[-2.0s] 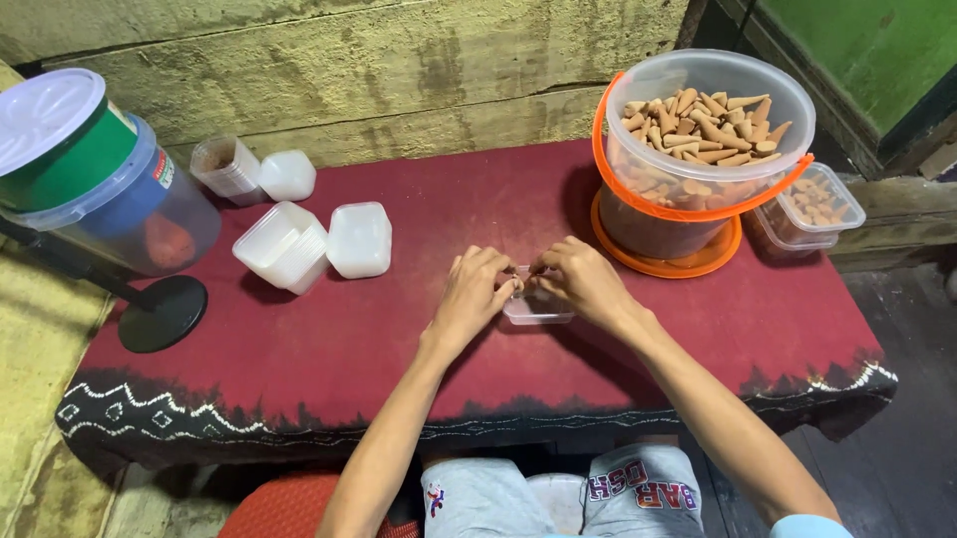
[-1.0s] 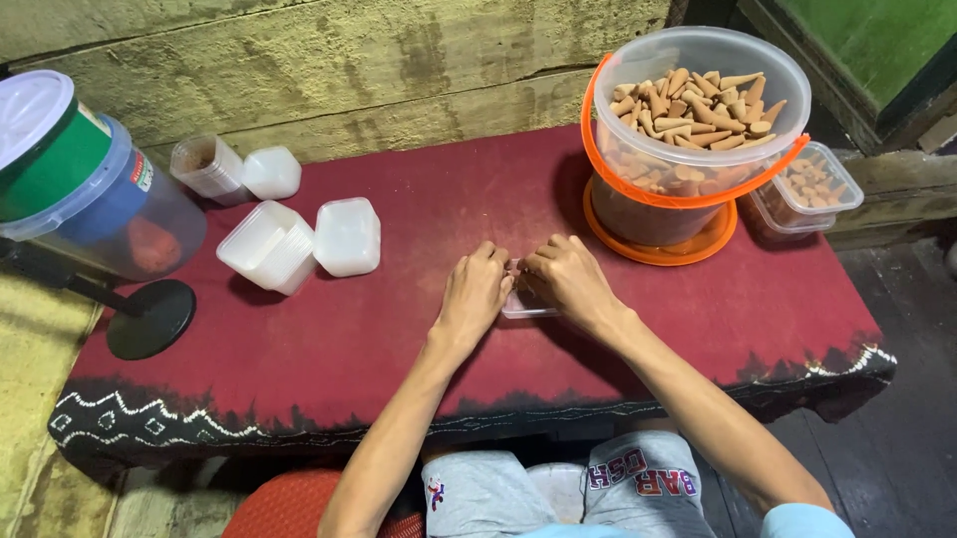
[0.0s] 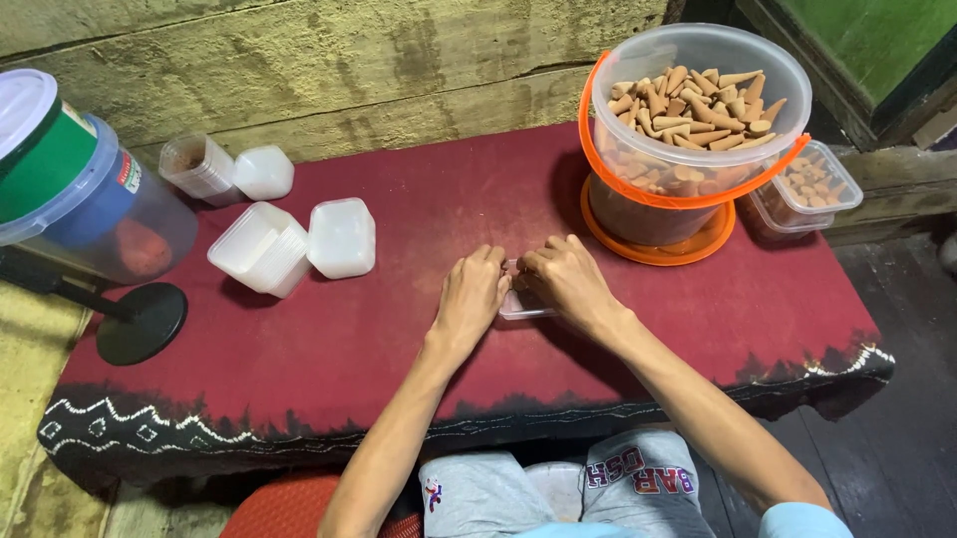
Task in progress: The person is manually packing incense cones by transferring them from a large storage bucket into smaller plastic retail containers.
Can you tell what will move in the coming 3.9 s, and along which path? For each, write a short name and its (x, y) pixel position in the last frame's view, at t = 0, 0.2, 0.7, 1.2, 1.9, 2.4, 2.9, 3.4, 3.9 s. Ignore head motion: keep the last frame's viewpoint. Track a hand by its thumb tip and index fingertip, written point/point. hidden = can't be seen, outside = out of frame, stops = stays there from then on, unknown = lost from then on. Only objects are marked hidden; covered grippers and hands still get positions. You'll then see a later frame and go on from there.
left hand: (505, 282)/(498, 274) (505, 282)/(498, 273) (505, 281)/(498, 274) (506, 280)/(499, 273) (497, 254)/(494, 243) (575, 154)/(587, 134) (663, 77)/(677, 78) (664, 75)/(663, 81) (667, 93)/(668, 85)
right hand: (526, 277)/(533, 276) (525, 277)/(532, 277) (528, 283)/(533, 275) (526, 283)/(532, 274) (568, 260)/(566, 250) (714, 128)/(722, 128) (757, 90)/(734, 83) (717, 76)/(701, 74) (721, 75)/(708, 84)

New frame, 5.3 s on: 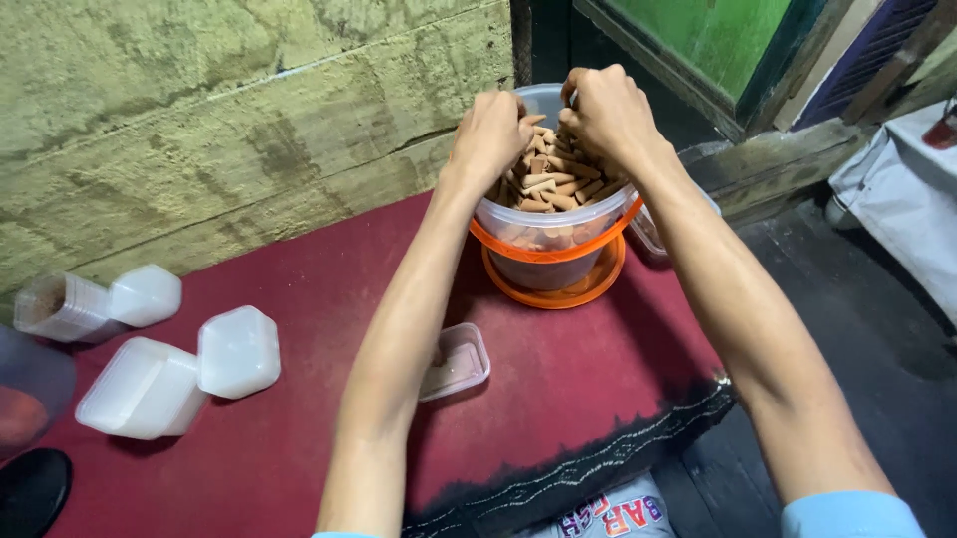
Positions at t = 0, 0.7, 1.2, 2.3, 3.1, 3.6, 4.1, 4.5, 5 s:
tan incense cone: (531, 120) (442, 240) (439, 335) (442, 347) (442, 343) (443, 343) (448, 349) stops
tan incense cone: (570, 108) (504, 212) (460, 338) (456, 344) stops
left hand: (525, 125)/(518, 135) (454, 277)/(454, 230) (432, 346)/(432, 335) (439, 354)/(438, 344) (440, 352)/(431, 341) (439, 355)/(429, 340) (429, 358)/(423, 340) (430, 327)/(426, 317) (485, 141)/(509, 147)
right hand: (571, 114)/(571, 100) (503, 226)/(494, 193) (457, 352)/(449, 338) (465, 352)/(464, 345) (463, 344)/(468, 342) (461, 342)/(464, 342) (463, 343)/(471, 338) (476, 308)/(479, 299) (586, 138)/(575, 130)

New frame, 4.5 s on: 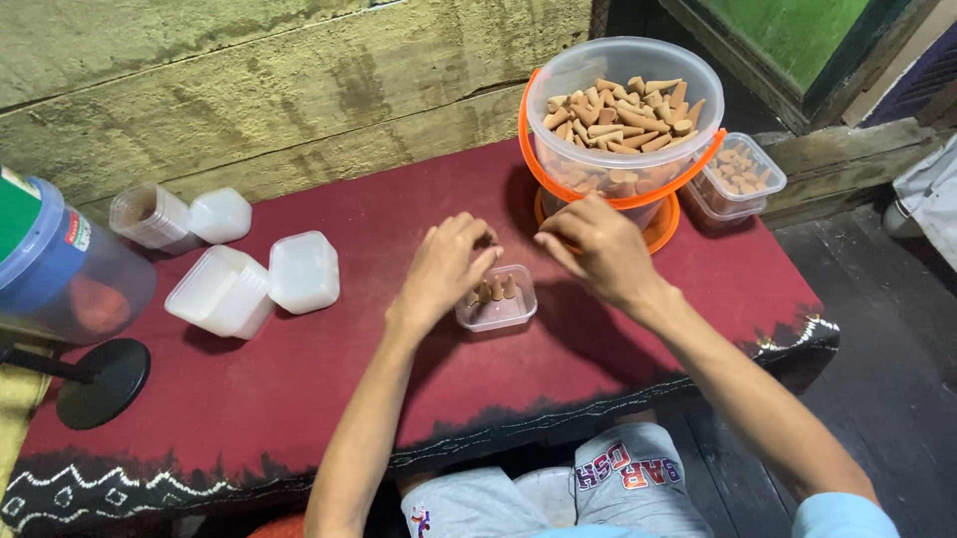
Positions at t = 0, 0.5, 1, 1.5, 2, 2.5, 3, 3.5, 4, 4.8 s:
brown incense cone: hidden hidden hidden (583, 86) (577, 58) stops
left hand: (495, 256)/(492, 247) (580, 71)/(601, 78) (601, 113)/(595, 117) (583, 102)/(587, 92) (582, 74)/(578, 49) stops
right hand: (543, 239)/(546, 233) (672, 83)/(661, 75) (648, 120)/(633, 108) (645, 105)/(633, 103) (631, 82)/(612, 78) (632, 95)/(616, 88) (616, 94)/(605, 91) (634, 62)/(626, 70) (644, 116)/(637, 101) (625, 93)/(630, 87)

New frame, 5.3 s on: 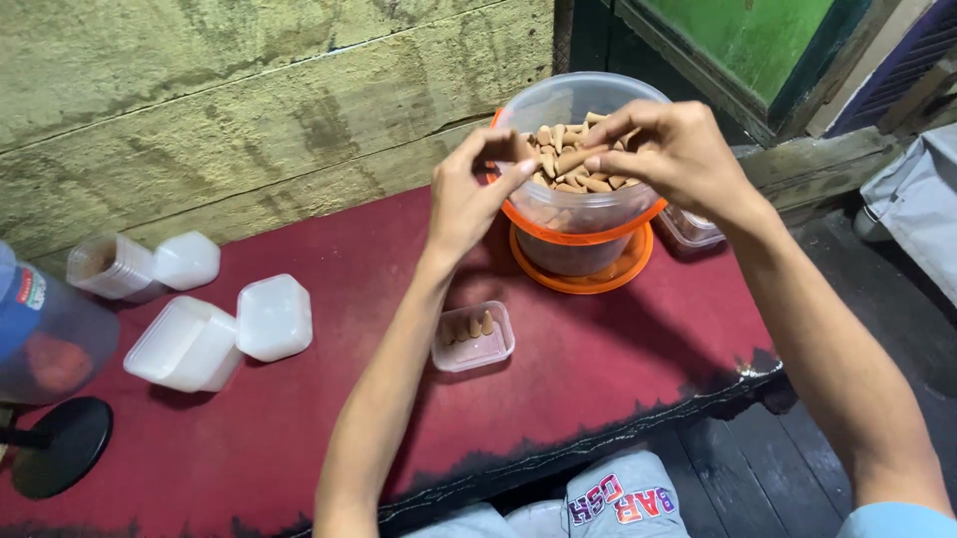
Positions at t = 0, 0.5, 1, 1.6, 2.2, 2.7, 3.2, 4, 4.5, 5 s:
brown incense cone: (522, 149) (428, 319) (433, 343) (439, 340) (438, 340) (438, 340) (437, 337) (432, 343) (443, 348) (443, 348)
tan incense cone: (577, 158) (474, 323) (455, 341) (453, 340) (453, 341) (452, 341) (449, 339) (449, 342) (458, 344) (458, 344)
left hand: (534, 165)/(517, 137) (429, 329)/(433, 318) (437, 350)/(433, 345) (438, 349)/(434, 344) (437, 350)/(432, 345) (438, 352)/(432, 343) (433, 349)/(428, 346) (432, 349)/(422, 335) (421, 309)/(420, 306) (507, 143)/(523, 131)
right hand: (587, 165)/(589, 141) (478, 329)/(484, 324) (463, 342)/(465, 339) (457, 344)/(456, 336) (459, 343)/(457, 336) (456, 350)/(456, 338) (452, 347)/(453, 335) (457, 347)/(455, 330) (489, 290)/(485, 278) (629, 105)/(619, 98)

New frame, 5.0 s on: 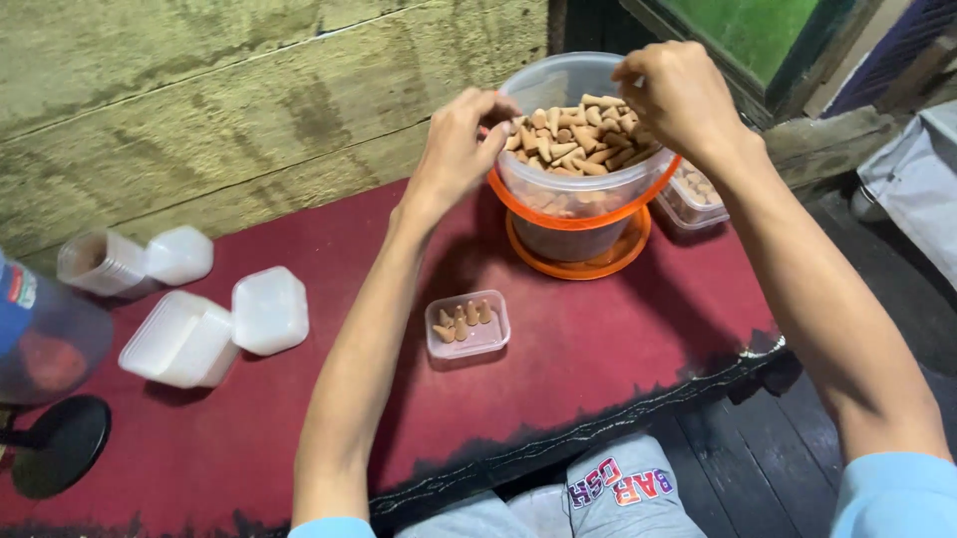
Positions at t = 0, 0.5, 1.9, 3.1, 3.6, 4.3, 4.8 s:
tan incense cone: hidden hidden (481, 169) (460, 334) stops
tan incense cone: hidden hidden (570, 161) (482, 326) (479, 333) stops
left hand: (505, 125)/(521, 112) (527, 123)/(557, 111) (501, 190)/(498, 167) (453, 340)/(456, 332) (462, 340)/(461, 332) (460, 340)/(452, 333) (457, 343)/(453, 328)
right hand: (629, 84)/(619, 77) (595, 114)/(621, 93) (565, 176)/(557, 145) (488, 330)/(486, 324) (483, 338)/(483, 330) stops

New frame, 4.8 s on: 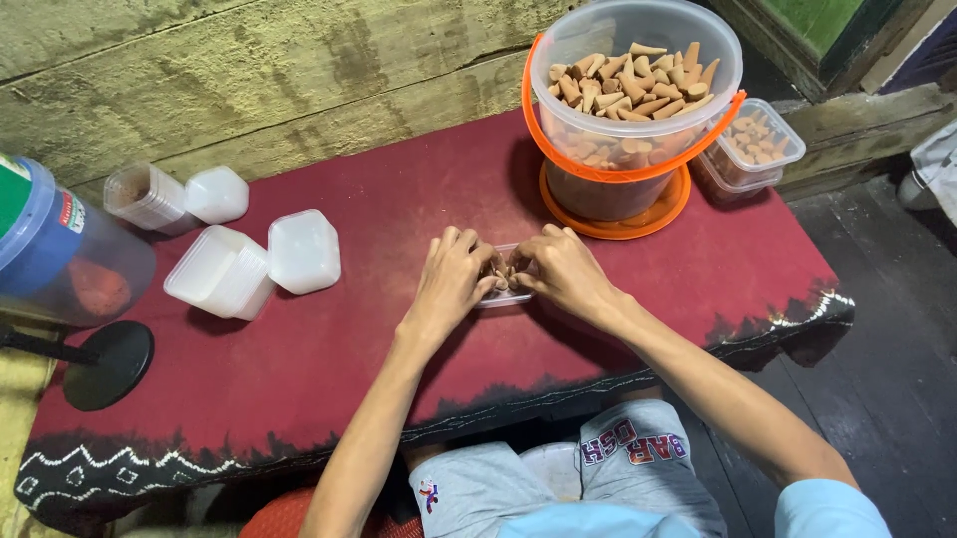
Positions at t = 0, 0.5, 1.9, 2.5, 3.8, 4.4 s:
left hand: (494, 283)/(491, 267) (479, 269)/(479, 254) (585, 65)/(598, 66) (628, 71)/(598, 62) (605, 46)/(617, 28) (621, 38)/(623, 26)
right hand: (518, 280)/(521, 267) (533, 244)/(534, 237) (656, 52)/(649, 67) (653, 52)/(647, 40) (669, 12)/(658, 13) (665, 12)/(657, 8)

